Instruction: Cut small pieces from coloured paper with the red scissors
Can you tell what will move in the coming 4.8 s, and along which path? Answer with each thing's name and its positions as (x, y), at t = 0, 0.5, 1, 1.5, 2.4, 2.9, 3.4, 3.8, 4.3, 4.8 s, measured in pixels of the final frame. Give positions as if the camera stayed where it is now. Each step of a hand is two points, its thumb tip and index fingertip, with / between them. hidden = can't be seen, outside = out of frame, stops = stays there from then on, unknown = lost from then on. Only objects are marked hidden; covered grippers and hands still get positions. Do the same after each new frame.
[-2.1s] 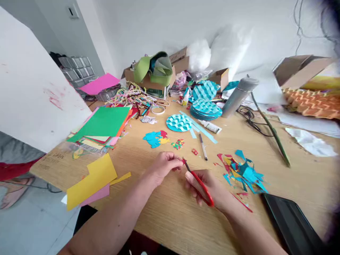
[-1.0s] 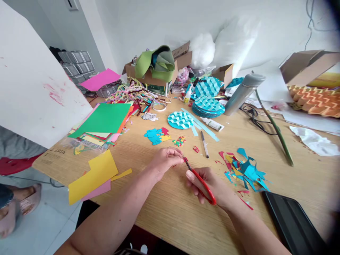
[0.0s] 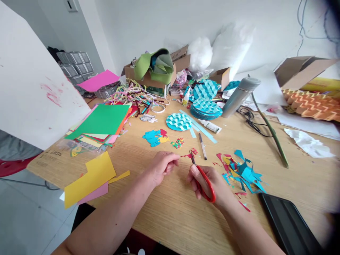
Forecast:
left hand: (180, 156)/(176, 165) (193, 164)/(187, 164) (189, 161)/(182, 161) stops
right hand: (185, 167)/(190, 183) (185, 168)/(188, 183) (181, 172)/(184, 185) stops

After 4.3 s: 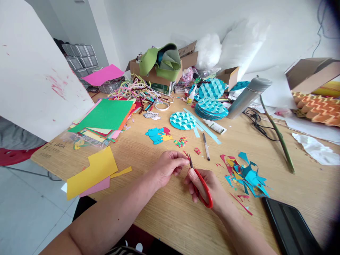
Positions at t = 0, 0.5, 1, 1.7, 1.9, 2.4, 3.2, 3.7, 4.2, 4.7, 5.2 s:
right hand: (184, 171)/(187, 185) (183, 172)/(188, 186) (183, 173)/(188, 187) (183, 174)/(188, 188) (183, 173)/(188, 188) (183, 174)/(188, 189) (183, 175)/(190, 190) (183, 174)/(190, 190) (182, 175)/(191, 191) (182, 174)/(190, 190) (182, 176)/(194, 191)

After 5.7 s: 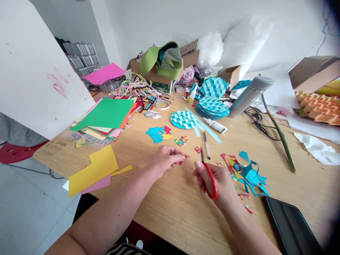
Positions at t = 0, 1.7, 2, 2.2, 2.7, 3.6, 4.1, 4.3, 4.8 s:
red scissors: (209, 175) (238, 190) (266, 202) (271, 212) (175, 177) (227, 158) (230, 159) (225, 156) (280, 165)
small red paper piece: (186, 157) (174, 158) stops
left hand: (186, 157)/(183, 158) (178, 142)/(177, 146) (179, 143)/(177, 145) (172, 140)/(169, 135) (160, 135)/(158, 130) (174, 140)/(171, 138) (177, 145)/(176, 142) (178, 146)/(177, 143) (179, 148)/(178, 146)
right hand: (191, 162)/(196, 177) (224, 173)/(225, 186) (250, 184)/(250, 195) (255, 194)/(253, 196) (180, 179)/(174, 175) (233, 159)/(231, 156) (236, 158)/(233, 155) (231, 157)/(227, 155) (257, 159)/(258, 157)

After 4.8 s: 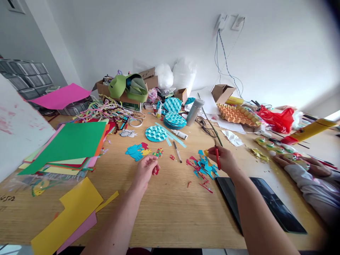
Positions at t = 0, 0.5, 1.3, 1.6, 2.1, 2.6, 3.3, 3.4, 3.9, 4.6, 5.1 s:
red scissors: (218, 155) (224, 160) (179, 187) (179, 187) (177, 181) (191, 166) (187, 173) (186, 172) (182, 177) (184, 174) (188, 171)
yellow paper scrap: (206, 152) (208, 153) (173, 175) (172, 173) (170, 172) (164, 169) (169, 170) (169, 171) (169, 172) (169, 164) (173, 169)
left hand: (159, 161)/(158, 159) (169, 165)/(168, 169) (177, 175)/(173, 177) (176, 174)/(173, 178) (170, 173)/(169, 174) (162, 167)/(160, 167) (168, 170)/(165, 171) (168, 170)/(167, 172) (168, 171)/(166, 175) (167, 165)/(165, 166) (171, 172)/(170, 175)
right hand: (207, 154)/(208, 153) (208, 156)/(210, 155) (178, 183)/(178, 188) (179, 182)/(179, 189) (175, 178)/(174, 182) (177, 162)/(179, 162) (173, 170)/(174, 167) (173, 169)/(174, 167) (176, 174)/(173, 176) (171, 169)/(171, 172) (175, 164)/(179, 172)

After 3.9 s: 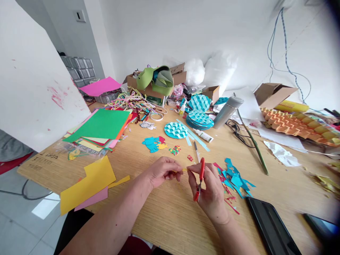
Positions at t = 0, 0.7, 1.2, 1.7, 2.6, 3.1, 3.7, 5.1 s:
red scissors: (200, 180) (203, 177) (209, 175) (210, 175) (204, 177) (195, 183) (190, 184) (190, 184)
yellow paper scrap: (184, 171) (186, 162) (190, 168) (190, 170) (182, 178) (175, 172) stops
left hand: (183, 169)/(180, 173) (183, 162)/(180, 163) (187, 171)/(186, 174) (188, 174)/(185, 176) (191, 172)/(185, 170) (184, 160)/(180, 162) (184, 163)/(182, 166) (183, 164)/(182, 168)
right hand: (193, 175)/(189, 176) (188, 167)/(187, 172) (193, 163)/(196, 173) (194, 163)/(196, 172) (187, 166)/(189, 176) (180, 174)/(181, 184) (175, 176)/(181, 188) (175, 175)/(180, 188)

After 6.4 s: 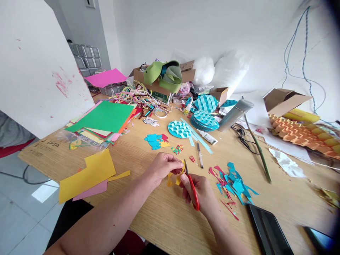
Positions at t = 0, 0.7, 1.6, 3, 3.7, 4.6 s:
yellow paper scrap: (178, 172) (176, 174) (174, 172) (171, 175) (172, 174) (172, 172)
right hand: (176, 175)/(179, 188) (177, 176)/(182, 190) (176, 176)/(182, 190) (177, 180)/(184, 194) stops

